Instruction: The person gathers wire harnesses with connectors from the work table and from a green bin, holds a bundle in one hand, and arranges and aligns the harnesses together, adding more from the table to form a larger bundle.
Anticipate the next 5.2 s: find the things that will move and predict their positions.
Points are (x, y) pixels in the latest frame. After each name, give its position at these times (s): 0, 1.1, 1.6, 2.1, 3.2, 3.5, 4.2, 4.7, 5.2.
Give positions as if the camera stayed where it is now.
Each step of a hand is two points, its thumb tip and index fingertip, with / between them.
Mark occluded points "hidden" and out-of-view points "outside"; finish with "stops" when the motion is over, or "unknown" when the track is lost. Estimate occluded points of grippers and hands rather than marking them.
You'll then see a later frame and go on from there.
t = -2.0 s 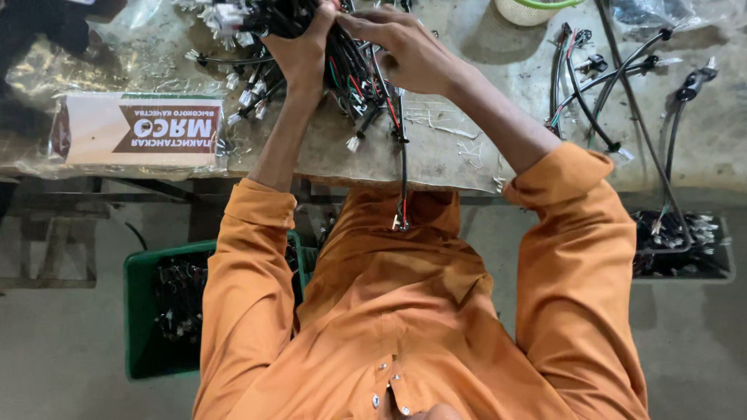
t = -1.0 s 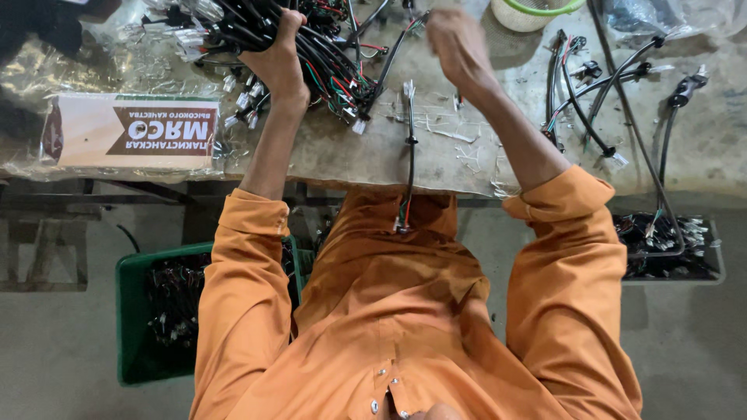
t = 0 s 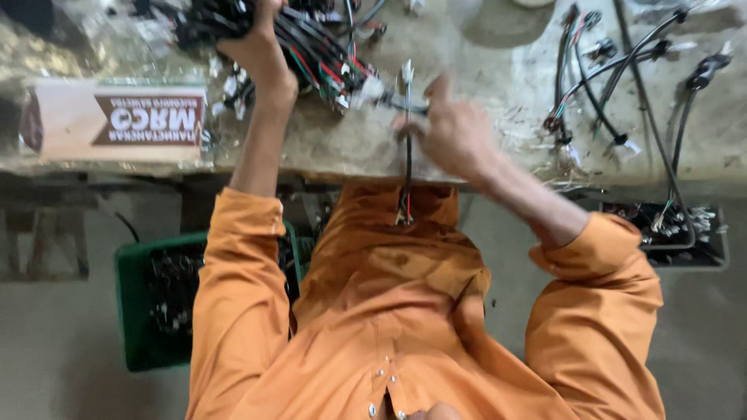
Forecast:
bundle of black wire harnesses: (271, 26) (361, 12) outside outside (460, 29) (426, 17) (428, 38) (412, 34) (410, 26)
black wire harness with white connector: hidden hidden hidden hidden (370, 20) (385, 170) (349, 248) (349, 245) (302, 136)
left hand: outside (323, 1)/outside outside outside outside outside (392, 55)/(375, 22) (369, 248)/(365, 230) (308, 136)/(300, 128)
right hand: (414, 119)/(440, 88) (346, 37)/outside (498, 21)/outside (503, 26)/outside (445, 59)/outside (430, 16)/outside (417, 19)/(435, 11) (392, 27)/outside (392, 36)/outside

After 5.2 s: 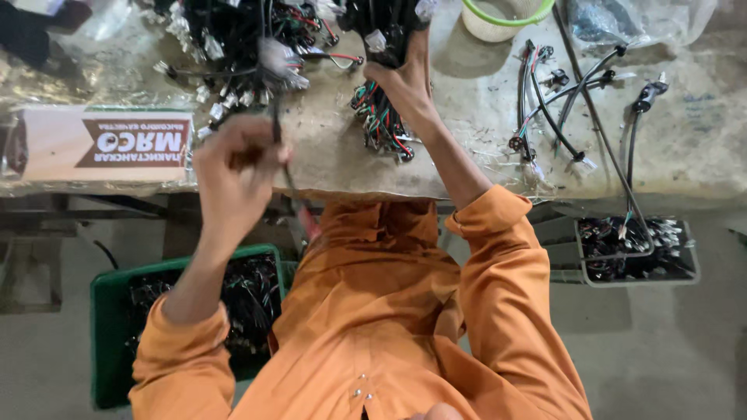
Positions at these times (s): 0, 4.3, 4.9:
bundle of black wire harnesses: (385, 58) (368, 105) (344, 63)
black wire harness with white connector: hidden (502, 148) (500, 170)
left hand: (289, 154)/(281, 147) (441, 83)/(447, 78) (480, 143)/(488, 139)
right hand: (369, 67)/(400, 7) (350, 68)/(373, 39) (360, 40)/(384, 32)

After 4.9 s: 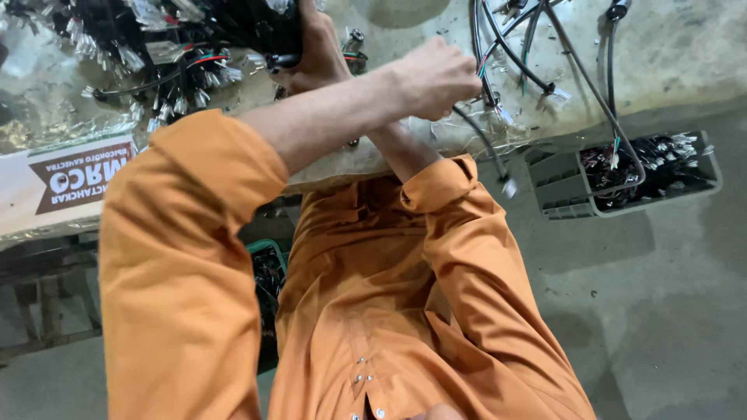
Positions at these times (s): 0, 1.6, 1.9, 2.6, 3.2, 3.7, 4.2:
bundle of black wire harnesses: (274, 41) (318, 36) (319, 28) outside (290, 24) (288, 43) (263, 181)
right hand: (284, 11)/outside (295, 38)/outside (292, 32)/outside outside (288, 37)/(295, 29) (271, 25)/(245, 20) (340, 222)/(305, 209)

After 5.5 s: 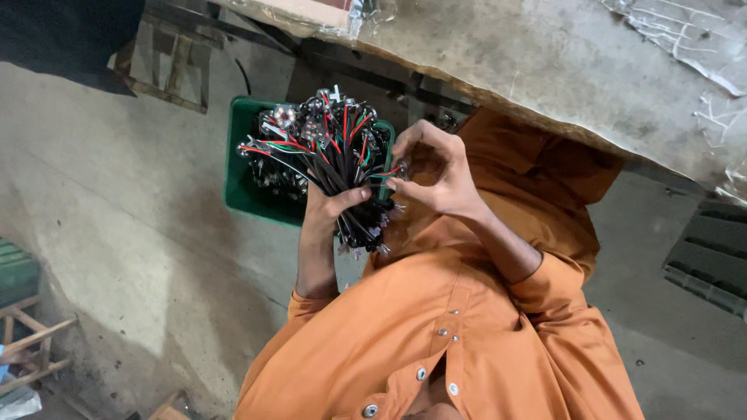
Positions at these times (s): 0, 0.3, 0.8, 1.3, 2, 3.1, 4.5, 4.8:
bundle of black wire harnesses: (338, 177) (332, 180) (338, 184) (341, 183) (345, 194) (359, 192) (362, 187) (368, 189)
left hand: (364, 194)/(357, 164) (355, 191)/(348, 163) (369, 200)/(355, 161) (368, 200)/(356, 154) (370, 215)/(362, 181) (383, 213)/(381, 175) (385, 214)/(383, 170) (394, 214)/(390, 170)
right hand: (389, 184)/(400, 161) (403, 186)/(403, 168) (401, 189)/(410, 167) (397, 173)/(404, 160) (429, 196)/(438, 174) (389, 181)/(392, 170) (412, 190)/(420, 181) (428, 174)/(440, 176)

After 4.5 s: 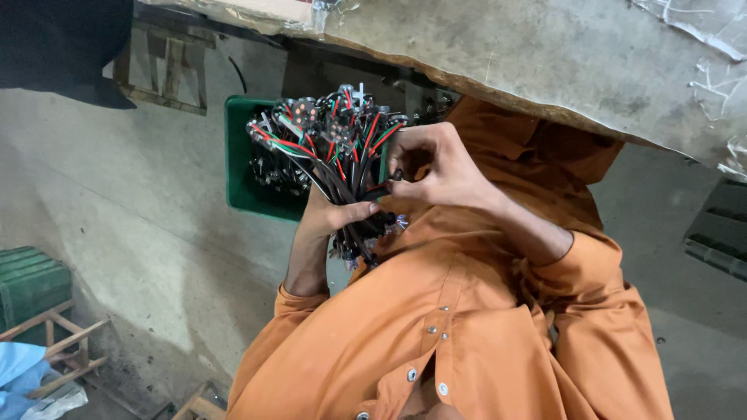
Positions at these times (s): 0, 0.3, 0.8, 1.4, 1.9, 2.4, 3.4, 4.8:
bundle of black wire harnesses: (345, 184) (353, 186) (349, 180) (352, 176) (352, 175) (353, 172) (350, 187) (339, 198)
left hand: (373, 209)/(369, 164) (382, 209)/(376, 164) (378, 202)/(373, 164) (384, 186)/(377, 165) (384, 184)/(378, 173) (385, 182)/(371, 168) (374, 210)/(365, 166) (351, 232)/(371, 180)
right hand: (396, 184)/(403, 174) (412, 166)/(424, 168) (405, 150)/(413, 134) (418, 163)/(422, 156) (396, 157)/(397, 114) (401, 185)/(398, 157) (402, 160)/(398, 151) (395, 179)/(399, 169)

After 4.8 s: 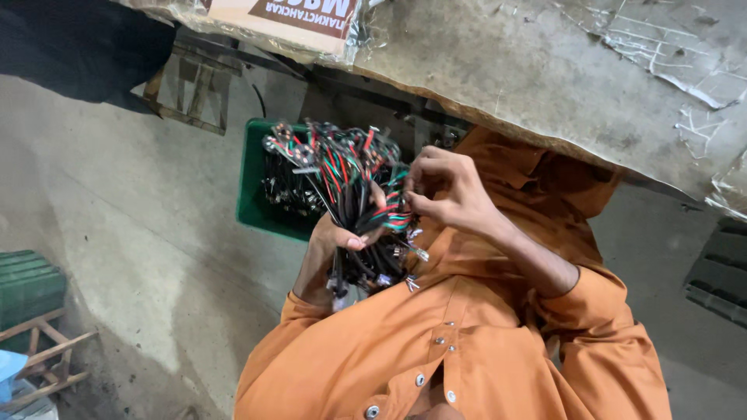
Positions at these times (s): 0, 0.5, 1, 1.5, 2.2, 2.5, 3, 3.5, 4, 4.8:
bundle of black wire harnesses: (353, 212) (359, 208) (360, 210) (354, 208) (362, 199) (361, 202) (358, 198) (361, 199) (357, 203) (364, 203)
left hand: (361, 246)/(383, 199) (368, 240)/(388, 199) (363, 242)/(389, 197) (363, 241)/(389, 192) (387, 232)/(384, 170) (382, 234)/(389, 185) (381, 218)/(375, 172) (383, 226)/(384, 165) (375, 230)/(385, 181) (374, 228)/(389, 165)
right hand: (407, 198)/(411, 189) (420, 193)/(428, 184) (401, 183)/(400, 137) (414, 180)/(420, 156) (387, 182)/(409, 150) (398, 188)/(410, 148) (404, 176)/(408, 170) (418, 169)/(425, 152) (422, 177)/(440, 159) (430, 189)/(435, 170)

